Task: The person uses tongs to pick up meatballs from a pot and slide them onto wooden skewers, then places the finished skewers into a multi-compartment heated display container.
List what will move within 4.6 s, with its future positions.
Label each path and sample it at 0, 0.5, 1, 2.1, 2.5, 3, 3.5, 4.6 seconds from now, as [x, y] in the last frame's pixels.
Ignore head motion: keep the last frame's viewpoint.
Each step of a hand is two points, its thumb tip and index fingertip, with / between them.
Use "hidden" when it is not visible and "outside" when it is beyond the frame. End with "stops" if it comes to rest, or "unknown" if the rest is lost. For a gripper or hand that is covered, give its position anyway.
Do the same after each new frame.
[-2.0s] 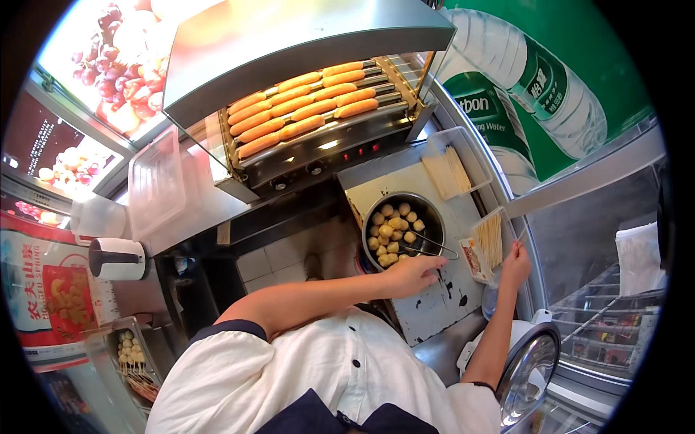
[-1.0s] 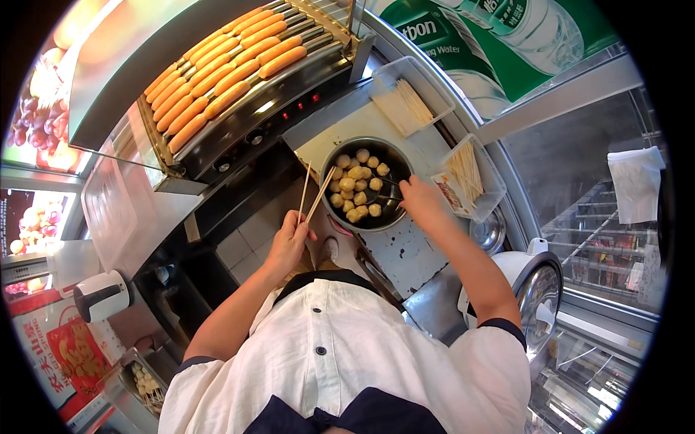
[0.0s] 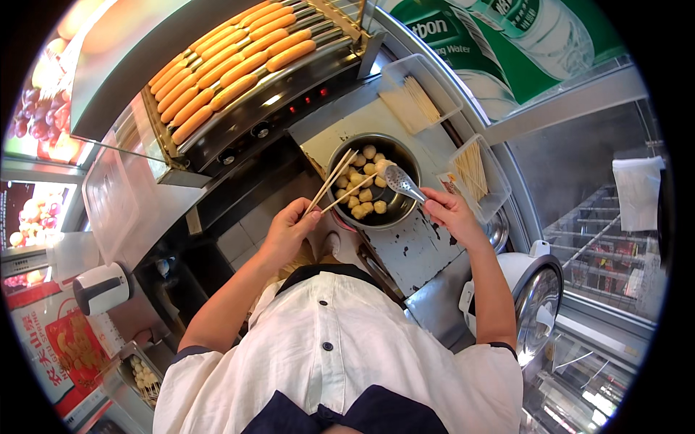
metal tongs: [410, 188] [393, 205] [393, 184] [424, 188] [419, 189] [400, 194] [405, 172] [404, 204]
wooden skewer: [350, 193] [365, 191] [332, 186] [350, 198] [349, 198] [356, 198] [335, 188] [360, 203]
wooden skewer: [332, 181] [350, 177] [309, 176] [326, 174] [330, 176] [342, 173] [309, 179] [345, 175]
wooden skewer: [328, 180] [342, 175] [306, 175] [323, 173] [326, 175] [336, 170] [305, 177] [339, 172]
pale round meatball: [383, 168] [361, 192] [330, 188] [344, 200] [345, 200] [353, 198] [328, 193] [343, 208]
pale round meatball: hidden hidden hidden [401, 181] [391, 185] [372, 193] [343, 182] [361, 203]
left hand: [319, 213]/[321, 215] [333, 209]/[331, 215] [310, 206]/[311, 210] [311, 210]/[314, 214] [312, 209]/[314, 213] [321, 203]/[320, 209] [305, 205]/[307, 211] [323, 209]/[323, 214]
right hand: [427, 203]/[417, 191] [411, 222]/[405, 205] [407, 193]/[414, 187] [452, 205]/[446, 184] [444, 204]/[438, 186] [427, 205]/[419, 186] [412, 180]/[413, 172] [430, 216]/[420, 198]

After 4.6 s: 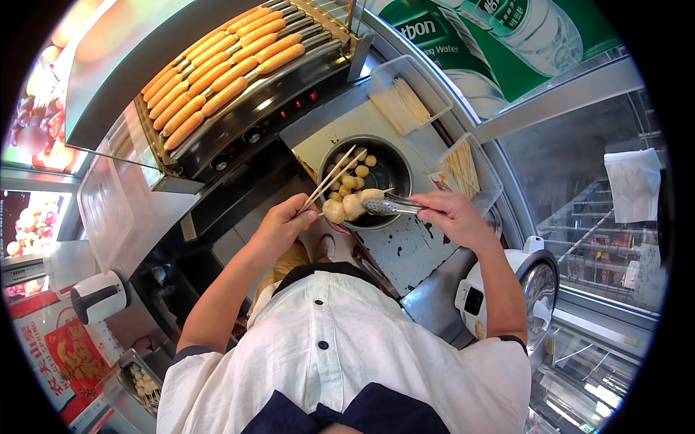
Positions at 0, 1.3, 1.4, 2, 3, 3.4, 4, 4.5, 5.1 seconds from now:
metal tongs: [395, 205] [419, 199] [419, 200] [407, 198] [374, 191] [373, 190] [427, 196] [396, 197] [391, 202]
wooden skewer: [352, 205] [349, 198] [349, 198] [353, 196] [348, 168] [358, 171] stops
wooden skewer: [336, 178] [327, 171] [327, 170] [333, 168] [323, 135] [327, 165] [358, 194] [367, 185] [336, 192]
wooden skewer: [330, 176] [322, 171] [323, 170] [328, 167] [320, 133] [321, 162] [350, 183] [357, 173] [314, 180]
pale round meatball: [335, 210] [328, 207] [329, 206] [330, 201] [340, 164] [350, 164] stops
pale round meatball: [353, 205] [347, 198] [348, 199] [350, 196] [353, 163] [362, 166] stops
pale round meatball: [371, 199] [366, 192] [367, 193] [368, 192] [365, 164] [374, 168] stops
pale round meatball: hidden [393, 185] [393, 185] [384, 188] [375, 165] [384, 172] stops
pale round meatball: hidden hidden hidden hidden hidden [352, 181] [399, 180] [363, 189] [332, 193]
left hand: [316, 213]/[316, 217] [311, 210]/[309, 215] [311, 210]/[309, 214] [313, 204]/[310, 208] [309, 160]/[308, 160] [306, 188]/[309, 190] [325, 205]/[325, 213] [329, 194]/[326, 199] [306, 202]/[304, 207]
right hand: [421, 216]/[411, 199] [436, 211]/[426, 198] [436, 212]/[427, 198] [430, 208]/[422, 194] [388, 206]/[391, 194] [394, 201]/[393, 189] [447, 210]/[439, 194] [423, 209]/[416, 192] [409, 211]/[408, 203]

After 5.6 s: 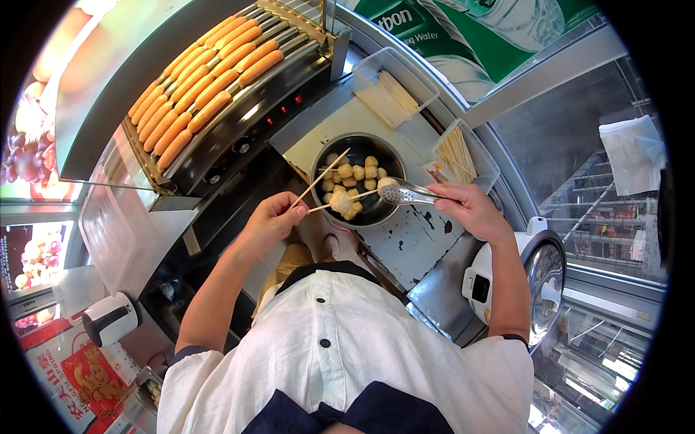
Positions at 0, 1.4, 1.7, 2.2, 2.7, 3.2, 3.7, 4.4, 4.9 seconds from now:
round dark metal pot: [358, 180] [358, 180] [358, 180] [358, 180] [360, 183] [372, 214] [419, 262] stops
metal tongs: [413, 194] [384, 195] [407, 195] [394, 198] [408, 187] [424, 215] [454, 271] [422, 288] [439, 292]
wooden skewer: [343, 201] [328, 195] [339, 195] [349, 194] [344, 171] [367, 200] [406, 246] [412, 234] [412, 234]
wooden skewer: [320, 178] [307, 177] [319, 173] [340, 170] [360, 191] [377, 209] [391, 225] [418, 226] [406, 272]
pale round meatball: [341, 202] [315, 198] [327, 199] [337, 196] hidden hidden hidden [415, 239] [415, 239]
pale round meatball: [387, 188] [331, 193] [345, 194] [353, 194] hidden hidden hidden [421, 241] [421, 241]
pale round meatball: hidden [358, 193] [378, 185] [369, 192] hidden hidden hidden [427, 242] [427, 242]
left hand: [306, 207]/[304, 214] [298, 203]/[296, 209] [306, 202]/[305, 208] [323, 196]/[319, 201] [308, 180]/[306, 173] [320, 205]/[323, 205] [374, 251]/[374, 243] [395, 245]/[394, 239] [380, 280]/[380, 277]
right hand: [437, 206]/[428, 190] [406, 204]/[400, 192] [428, 206]/[419, 195] [416, 211]/[407, 197] [413, 203]/[410, 197] [417, 232]/[427, 225] [450, 290]/[459, 279] [432, 299]/[432, 296] [448, 306]/[449, 298]

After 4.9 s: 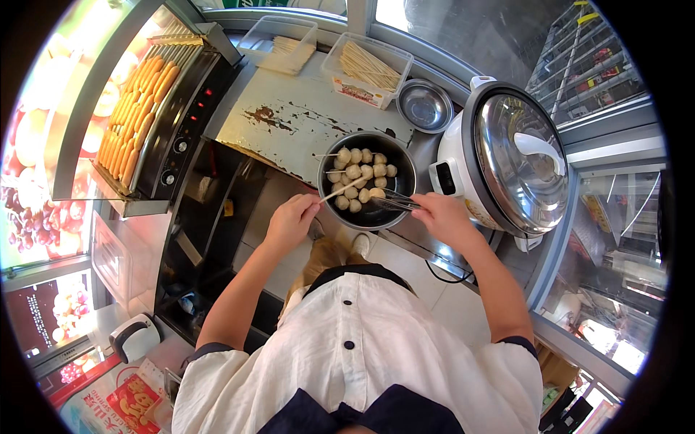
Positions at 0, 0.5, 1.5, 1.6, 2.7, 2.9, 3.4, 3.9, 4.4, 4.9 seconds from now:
metal tongs: [397, 201] [407, 200] [378, 197] [380, 197] [375, 200] [392, 189] [396, 189] [412, 200] [384, 199] [370, 206]
wooden skewer: [343, 189] [350, 200] [336, 191] [336, 192] [349, 194] [335, 189] [335, 193] [348, 201] [346, 193] [321, 189]
pale round meatball: [377, 194] [382, 191] [336, 190] [337, 190] [341, 196] [326, 193] [326, 199] [334, 205] [330, 198] [310, 196]
pale round meatball: hidden hidden [366, 197] [368, 197] [356, 188] [342, 185] [341, 191] [353, 199] [347, 193] [323, 189]
pale round meatball: hidden hidden hidden hidden hidden hidden [381, 181] [386, 185] [361, 187] [336, 179]
left hand: [314, 205]/[318, 202] [319, 214]/[323, 213] [311, 210]/[314, 213] [311, 211]/[314, 215] [321, 210]/[323, 218] [313, 210]/[315, 219] [310, 214]/[314, 222] [314, 216]/[315, 224] [317, 207]/[319, 215] [300, 209]/[305, 216]
right hand: [415, 213]/[415, 205] [429, 214]/[424, 199] [394, 205]/[397, 200] [396, 206]/[399, 200] [398, 216]/[392, 205] [408, 207]/[411, 197] [409, 206]/[413, 200] [433, 217]/[425, 205] [410, 212]/[403, 195] [382, 217]/[390, 214]

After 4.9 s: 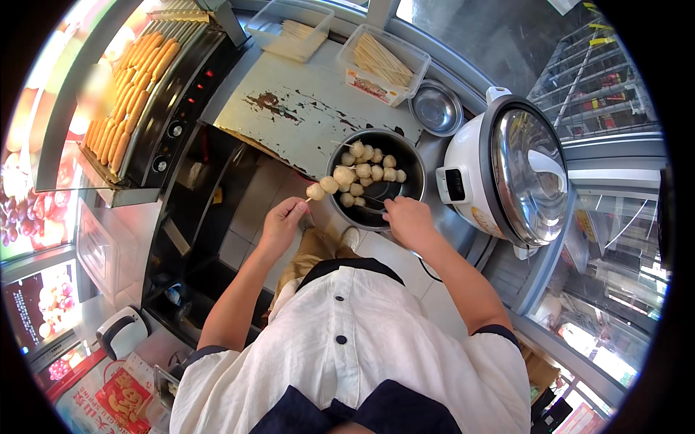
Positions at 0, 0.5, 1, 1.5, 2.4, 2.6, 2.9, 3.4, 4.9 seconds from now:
metal tongs: [375, 205] [422, 203] [412, 205] [398, 194] [408, 210] [403, 216] [405, 222] [401, 208] [410, 174]
wooden skewer: [328, 186] [358, 207] [379, 209] [370, 180] [404, 153] stops
pale round meatball: [363, 170] [363, 170] [363, 170] [363, 170] [363, 170] [363, 170] [361, 175] [347, 171] [362, 181]
pale round meatball: [389, 174] [389, 174] [389, 174] [389, 174] [389, 174] [389, 174] [389, 175] [379, 170] [386, 190]
pale round meatball: [401, 176] [401, 176] [401, 176] [401, 176] [401, 176] [401, 176] [401, 175] [392, 170] [398, 190]
pale round meatball: [315, 192] [336, 212] [359, 210] [352, 181] [396, 148] stops
pale round meatball: [329, 184] [350, 202] [366, 202] [356, 181] [386, 150] stops
pale round meatball: [343, 176] [366, 196] [378, 198] [368, 180] [391, 151] stops
pale round meatball: hidden [394, 187] [391, 193] [380, 179] [395, 154] stops
left hand: [304, 205]/[308, 212] [315, 211]/[316, 219] [327, 206]/[323, 213] [324, 186]/[319, 190] [344, 172]/[352, 159] [337, 176]/[341, 172] [337, 173]/[340, 171] [322, 171]/[321, 167] [341, 173]/[343, 163]
right hand: [387, 216]/[395, 214] [439, 218]/[430, 203] [438, 217]/[429, 202] [419, 209]/[411, 198] [419, 230]/[417, 221] [414, 235]/[415, 226] [413, 242]/[416, 231] [410, 229]/[418, 218] [421, 196]/[426, 184]

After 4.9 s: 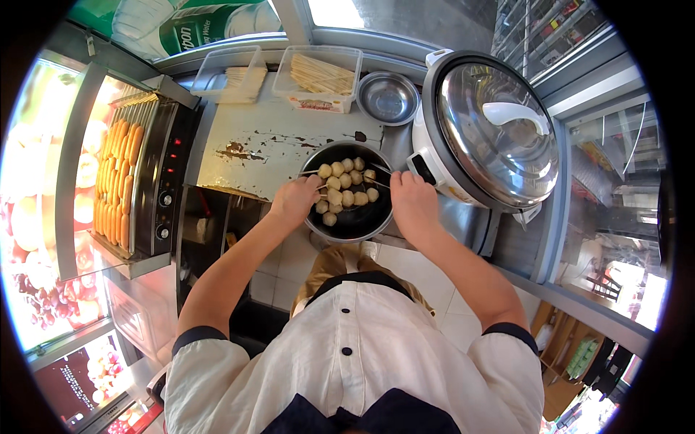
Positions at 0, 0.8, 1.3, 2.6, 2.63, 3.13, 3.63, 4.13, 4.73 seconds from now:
metal tongs: [380, 175] [403, 186] [395, 195] [382, 194] [382, 194] [382, 194] [382, 194] hidden hidden
wooden skewer: [347, 199] [345, 211] [345, 211] [345, 211] [345, 211] [348, 217] [347, 198] [209, 363] outside
wooden skewer: [337, 169] [336, 182] [334, 194] [336, 174] [337, 176] [345, 166] [293, 176] [242, 385] outside
wooden skewer: [325, 170] [325, 170] [325, 170] hidden hidden [327, 169] [268, 192] outside outside
pale round meatball: [335, 197] [335, 215] [335, 215] [335, 215] [335, 215] [343, 222] [349, 218] [215, 356] [223, 407]
pale round meatball: [347, 199] [348, 210] [348, 210] [348, 210] [348, 210] [349, 215] [346, 198] [211, 363] [218, 408]
pale round meatball: [361, 199] [359, 207] [359, 207] [359, 207] [359, 207] [356, 212] [346, 181] [205, 366] [213, 408]
pale round meatball: [372, 195] [372, 203] [372, 203] [372, 203] [372, 203] [364, 207] [344, 162] [199, 374] [208, 409]
pale round meatball: hidden [319, 188] [313, 203] [321, 177] [322, 177] [323, 170] [282, 203] [255, 400] outside
pale round meatball: hidden [332, 183] [329, 197] [335, 175] [337, 176] [337, 167] [284, 183] [244, 397] outside
pale round meatball: hidden [347, 178] [345, 190] [347, 172] [349, 173] [349, 163] [281, 167] [233, 401] outside
pale round meatball: [316, 168] [316, 168] [316, 168] hidden hidden hidden [268, 209] outside outside
pale round meatball: [332, 166] [332, 166] [332, 166] hidden hidden hidden [295, 178] [232, 405] outside
pale round meatball: [344, 163] [344, 163] [344, 163] hidden hidden hidden [300, 163] [223, 403] outside
pale round meatball: [355, 162] [355, 162] [355, 162] hidden hidden hidden [306, 145] [213, 398] outside
pale round meatball: [369, 175] [375, 170] [364, 183] [362, 174] [363, 176] [365, 158] [282, 148] [224, 389] outside
left hand: [316, 195]/[315, 185] [300, 201]/[302, 198] [292, 215]/[296, 211] [313, 184]/[312, 183] [312, 185]/[311, 184] [311, 182]/[312, 184] [294, 216]/[302, 218] [261, 391]/[264, 382] outside
right hand: [398, 193]/[399, 180] [417, 207]/[419, 194] [417, 212]/[413, 197] [340, 221]/[343, 224] [328, 227]/[329, 239] [336, 225]/[332, 231] [351, 241]/[351, 248] [224, 340]/[226, 336] [228, 429]/[231, 429]

